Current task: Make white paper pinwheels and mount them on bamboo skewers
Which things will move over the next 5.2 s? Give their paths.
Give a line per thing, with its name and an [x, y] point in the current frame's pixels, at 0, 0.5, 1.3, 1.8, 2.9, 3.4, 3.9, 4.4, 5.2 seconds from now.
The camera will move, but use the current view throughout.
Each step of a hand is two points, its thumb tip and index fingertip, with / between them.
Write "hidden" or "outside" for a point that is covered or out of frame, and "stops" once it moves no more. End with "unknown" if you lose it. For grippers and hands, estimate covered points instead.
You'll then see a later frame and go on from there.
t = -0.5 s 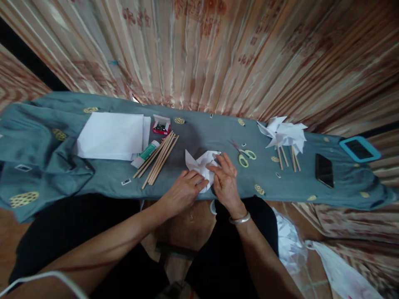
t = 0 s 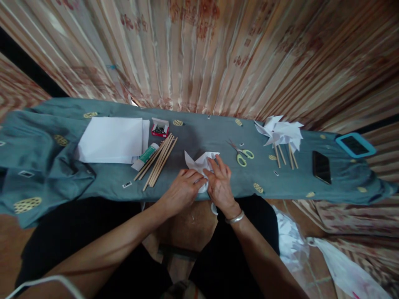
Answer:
left hand: [199, 187]/[206, 181] [183, 163]/[190, 157] [181, 159]/[187, 151] [180, 157]/[186, 150] [155, 139]/[156, 127] [161, 142]/[160, 129] [165, 142]/[166, 130] [165, 142]/[168, 132] [165, 143]/[169, 133]
right hand: [207, 176]/[201, 172] [206, 174]/[201, 173] [211, 175]/[202, 170] [216, 174]/[205, 168] [210, 178]/[202, 172] [211, 178]/[202, 172] [210, 178]/[201, 172] [215, 172]/[205, 169] [208, 177]/[199, 172]

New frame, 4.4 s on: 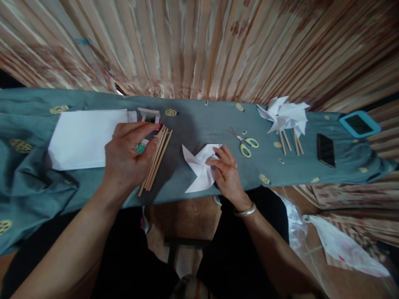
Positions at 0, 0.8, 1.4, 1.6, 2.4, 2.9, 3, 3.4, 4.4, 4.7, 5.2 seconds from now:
white paper pinwheel: [201, 166] [201, 166] [201, 166] [201, 166] [201, 166] [209, 159] [201, 160] stops
left hand: [157, 138]/[159, 125] [157, 139]/[160, 127] [159, 141]/[162, 129] [158, 140]/[161, 129] [158, 140]/[160, 129] [155, 137]/[157, 127] [153, 137]/[155, 126] [170, 156]/[178, 151] [108, 141]/[120, 139] [102, 138]/[115, 136] [109, 140]/[120, 135]
right hand: [217, 166]/[206, 164] [210, 173]/[200, 168] [218, 167]/[206, 164] [219, 166]/[207, 163] [213, 170]/[203, 166] [227, 155]/[219, 149] [230, 154]/[225, 148] [225, 156]/[222, 149] [165, 142]/[158, 143] [152, 139]/[146, 139] [150, 132]/[146, 132]

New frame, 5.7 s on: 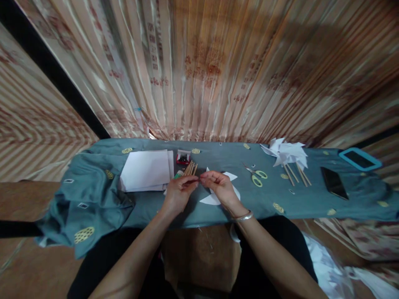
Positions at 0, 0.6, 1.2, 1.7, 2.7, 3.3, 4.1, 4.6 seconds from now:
small metal thumbtack: [199, 178] [217, 195] [224, 199] [228, 197] [243, 185] [243, 185] [235, 192] [229, 196]
left hand: [198, 183]/[200, 180] [218, 199]/[216, 200] [225, 200]/[226, 201] [225, 197]/[226, 195] [215, 193]/[224, 191] [213, 193]/[224, 190] [214, 195]/[226, 192] [212, 195]/[226, 187]
right hand: [200, 181]/[201, 178] [219, 194]/[216, 194] [225, 200]/[224, 202] [230, 196]/[230, 197] [246, 187]/[244, 186] [247, 188]/[245, 186] [238, 193]/[235, 194] [232, 196]/[229, 199]

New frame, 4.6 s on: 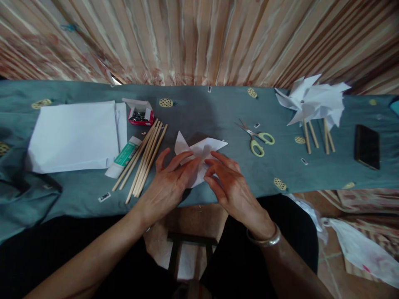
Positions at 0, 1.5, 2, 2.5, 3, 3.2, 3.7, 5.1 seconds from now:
left hand: [179, 175]/[202, 163] [187, 171]/[204, 155] [173, 164]/[193, 146] [171, 163]/[167, 140] unknown
right hand: [208, 178]/[205, 181] [203, 175]/[200, 176] [202, 173]/[198, 174] [221, 165]/[221, 166] [216, 169]/[217, 169] [218, 169]/[218, 169] [228, 167]/[225, 166] [203, 177]/[200, 180]

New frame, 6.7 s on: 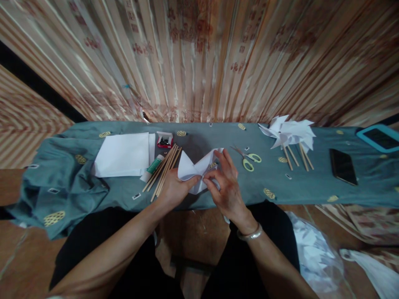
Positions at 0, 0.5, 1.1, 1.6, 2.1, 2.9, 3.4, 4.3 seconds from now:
right hand: [205, 179]/[204, 181] [205, 179]/[204, 182] [206, 180]/[205, 181] [205, 178]/[212, 172] [205, 181]/[212, 160] [205, 180]/[211, 162] [203, 180]/[209, 163] [203, 180]/[209, 166]

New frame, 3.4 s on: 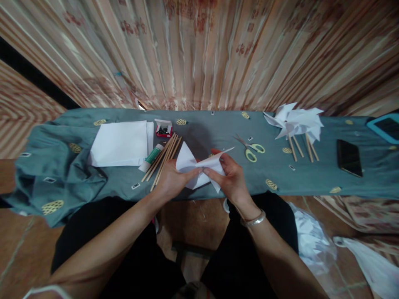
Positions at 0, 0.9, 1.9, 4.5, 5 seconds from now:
white paper pinwheel: [201, 167] [200, 167] [207, 178] [198, 185] [198, 184]
bamboo skewer: hidden hidden [178, 149] hidden [184, 182]
left hand: [201, 170]/[197, 165] [201, 172]/[200, 166] [176, 151]/[181, 145] unknown
right hand: [203, 169]/[210, 153] [203, 170]/[210, 155] [213, 180]/[215, 162] [211, 182]/[222, 144] [210, 183]/[221, 146]

